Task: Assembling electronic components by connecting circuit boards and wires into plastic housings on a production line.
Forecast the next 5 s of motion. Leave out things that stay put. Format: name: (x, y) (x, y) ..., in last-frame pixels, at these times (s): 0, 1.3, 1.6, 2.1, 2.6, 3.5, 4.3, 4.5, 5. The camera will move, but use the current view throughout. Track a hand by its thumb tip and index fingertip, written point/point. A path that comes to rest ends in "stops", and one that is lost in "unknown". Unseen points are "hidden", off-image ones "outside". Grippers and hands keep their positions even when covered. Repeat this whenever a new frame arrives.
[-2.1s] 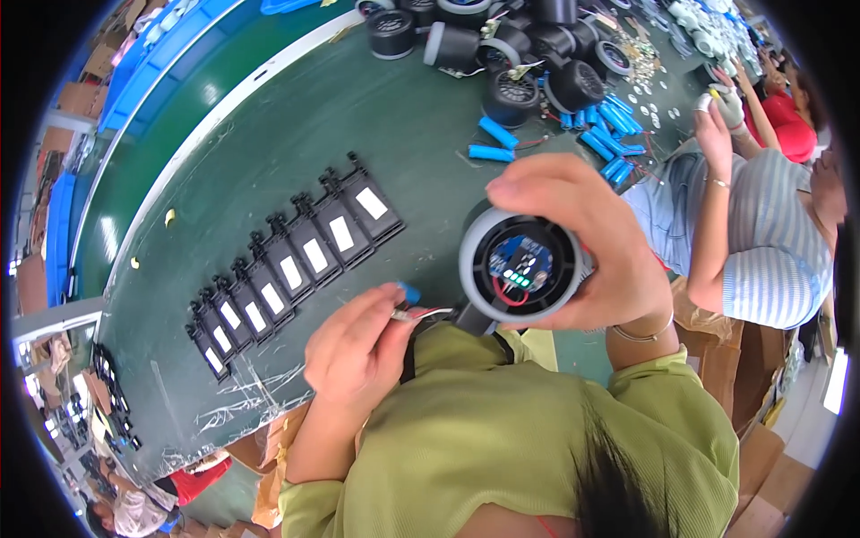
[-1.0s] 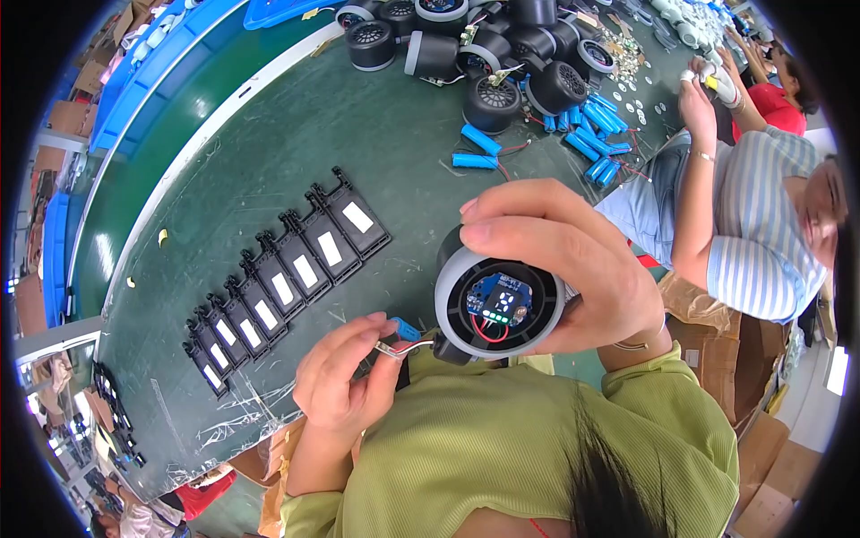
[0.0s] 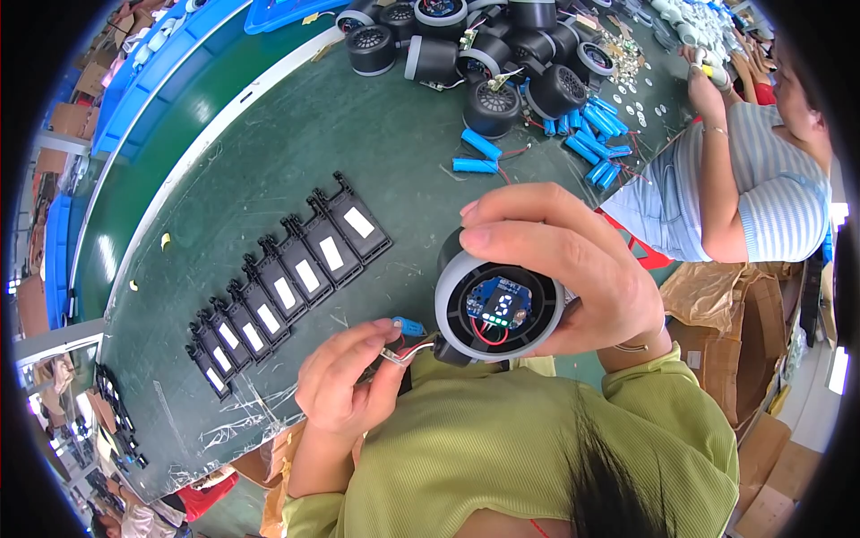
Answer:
black round fan housing with wired circuit board and battery: (499, 303) (487, 100) (443, 83) (467, 97) (345, 51) (183, 73) stops
row of black plastic panels with white labels: (285, 289) (285, 289) (285, 289) (285, 289) (285, 289) (270, 307) (182, 382) (178, 392) (178, 392)
cardboard box of paper scraps: hidden hidden hidden hidden hidden (239, 475) (239, 475) (239, 475) (264, 407)
left hand: (402, 347)/(375, 337) (348, 236)/(343, 230) (352, 202)/(336, 207) (364, 207)/(353, 204) (199, 159)/(192, 172) (247, 358)/(206, 336) (161, 418)/(145, 409) (170, 470)/(163, 471) (273, 386)/(294, 395)
right hand: (488, 335)/(475, 234) (435, 193)/(426, 46) (408, 151)/(385, 50) (424, 146)/(394, 69) (249, 114)/(252, 57) (339, 261)/(305, 216) (200, 347)/(178, 318) (207, 329)/(183, 308) (299, 379)/(277, 366)

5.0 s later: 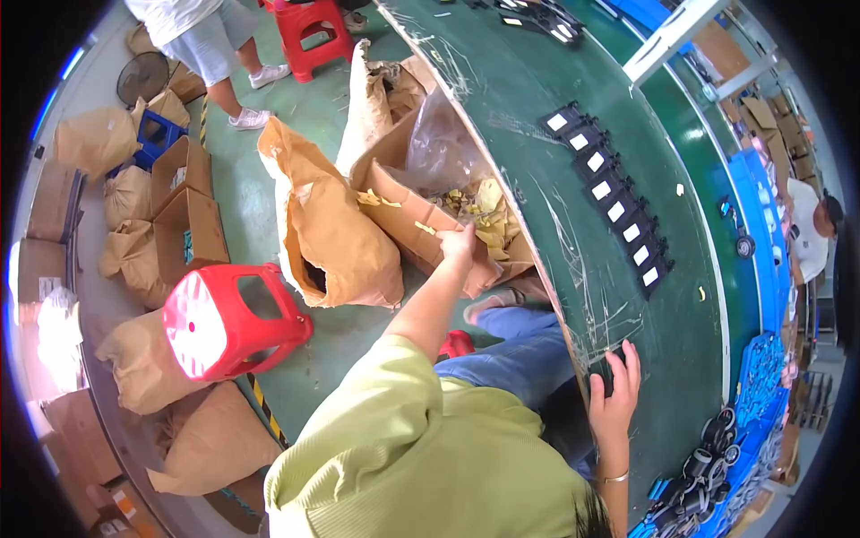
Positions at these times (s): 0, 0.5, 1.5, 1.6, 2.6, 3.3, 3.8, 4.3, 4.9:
cardboard box of paper scraps: (441, 195) (429, 181) hidden hidden hidden hidden hidden hidden hidden
left hand: (469, 222)/(441, 234) (431, 203)/(431, 204) (427, 364)/(427, 368) (417, 347)/(418, 352) (513, 277)/(516, 283) (585, 403)/(605, 418) (583, 394)/(601, 410) (596, 366)/(610, 374) (591, 462)/(602, 465)
right hand: (596, 375)/(609, 356) (595, 376)/(612, 356) (586, 452)/(591, 435) (585, 452)/(589, 438) (455, 459)/(457, 459) (433, 480)/(435, 482) outside outside outside/(363, 533)

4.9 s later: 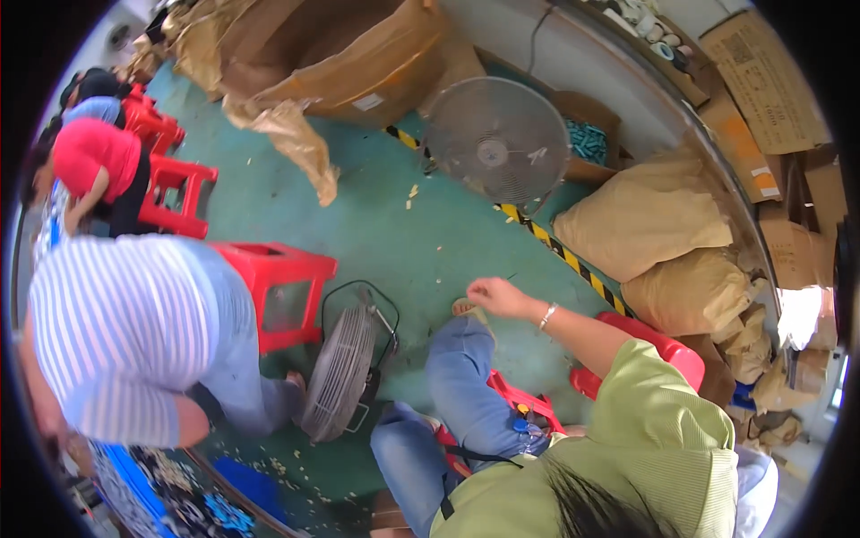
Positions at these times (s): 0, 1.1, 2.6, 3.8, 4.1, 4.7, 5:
floor fan with round wire grille: (496, 143) (487, 151) (478, 159) (477, 165) (484, 162) stops
left hand: outside (530, 411)/(523, 411) (562, 342)/(559, 345) (581, 355)/(578, 358) (579, 356)/(575, 361) (569, 357)/(565, 363) (578, 358)/(574, 363)
right hand: (471, 299)/(470, 297) (490, 93)/(501, 107) (460, 105)/(478, 112) (469, 102)/(473, 104) (477, 98)/(482, 98) stops

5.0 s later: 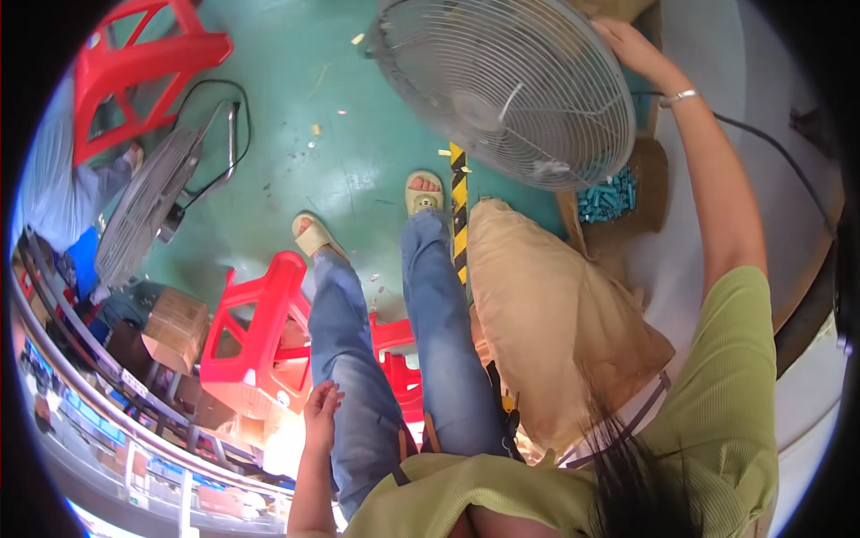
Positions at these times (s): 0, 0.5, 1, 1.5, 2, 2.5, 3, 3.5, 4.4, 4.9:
cardboard box of paper scraps: hidden hidden (255, 419) (255, 419) (255, 419) (255, 419) (255, 419) (255, 419) (251, 377) (259, 400)
floor fan with round wire grille: (501, 87) (470, 85) stops
brown paper sack: hidden (312, 407) (312, 407) (313, 403) (308, 415) (324, 423) (341, 457) (336, 436) stops
crumpled paper sack with white lining: hidden hidden (295, 466) (295, 466) (295, 466) (295, 466) (295, 466) (295, 466) (296, 458) (304, 443)
left hand: (334, 391)/(333, 382) (345, 418)/(344, 408) (305, 424)/(303, 421) (312, 426)/(312, 423) (312, 444)/(335, 448) (349, 456)/(348, 454) (365, 488)/(360, 485) (345, 472)/(350, 475) (295, 449)/(308, 452) (327, 457)/(328, 453)
right hand: (592, 29)/(593, 36) (465, 258)/(467, 250) (355, 354)/(359, 342) (236, 368)/(237, 357) (280, 447)/(265, 450) (299, 443)/(298, 439) (324, 479)/(324, 477) (273, 446)/(267, 444) (208, 384)/(206, 373) (221, 400)/(219, 391)

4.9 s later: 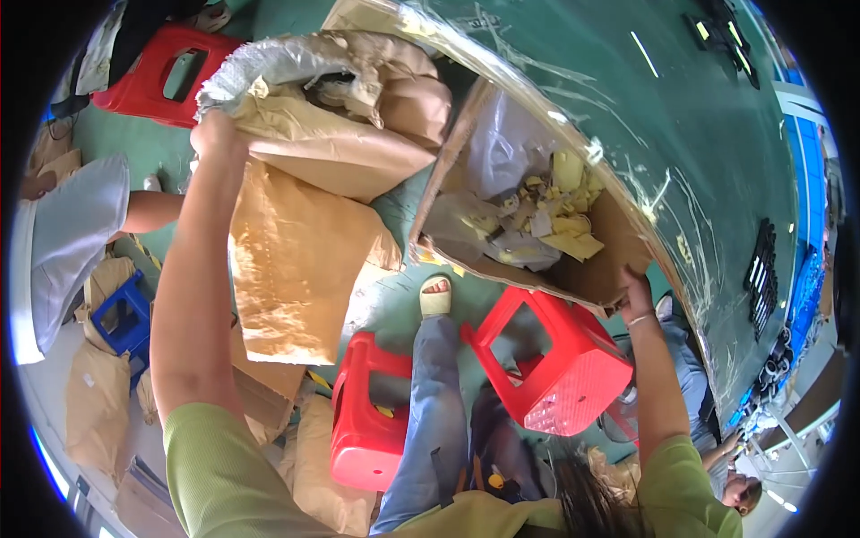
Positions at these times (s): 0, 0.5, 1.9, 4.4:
cardboard box of paper scraps: (527, 208) (487, 178) (542, 226) hidden
crumpled paper sack with white lining: (329, 114) (275, 98) (346, 139) hidden
left hand: (220, 109)/(226, 108) (174, 117)/(179, 111) (464, 481)/(456, 472) (679, 387)/(681, 377)
right hand: (621, 264)/(617, 257) (557, 244)/(562, 228) (532, 492)/(532, 491) (530, 378)/(523, 372)

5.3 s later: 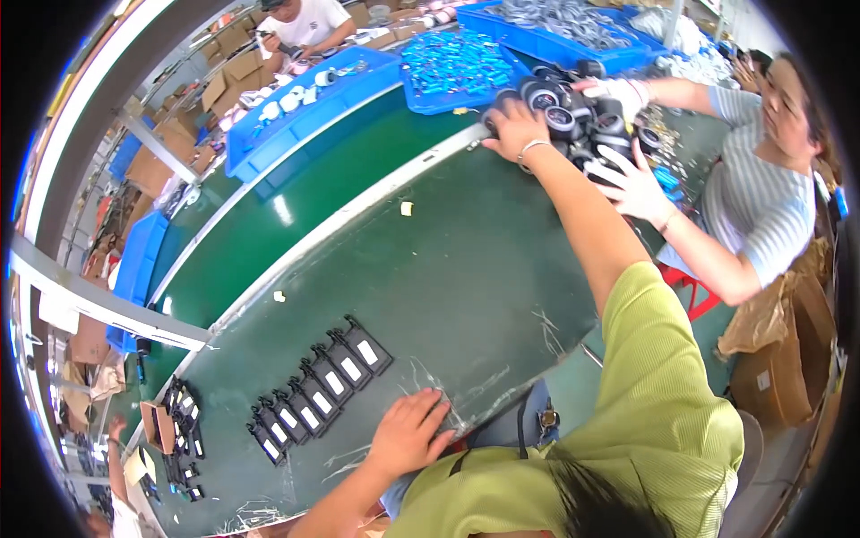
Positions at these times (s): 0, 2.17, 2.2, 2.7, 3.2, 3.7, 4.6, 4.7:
pile of black round fan housings: (571, 118) (497, 262) (497, 262) (476, 248) (465, 259) (479, 220) (466, 232) (464, 234)
bunch of blue batteries with wires: (664, 182) (664, 182) (664, 182) (664, 182) (664, 182) (577, 237) (526, 279) (523, 293)
left hand: (449, 432)/(444, 405) (459, 173)/(452, 159) (463, 178)/(457, 168) (445, 176)/(439, 168) (432, 183)/(426, 165) (495, 392)/(515, 338) (471, 365)/(483, 329) (463, 374)/(476, 335)
right hand: (488, 142)/(490, 113) (503, 110)/(504, 91) (504, 116)/(502, 97) (462, 164)/(445, 145) (508, 164)/(514, 144) (586, 247)/(595, 222) (501, 339)/(519, 303) (512, 352)/(516, 319)

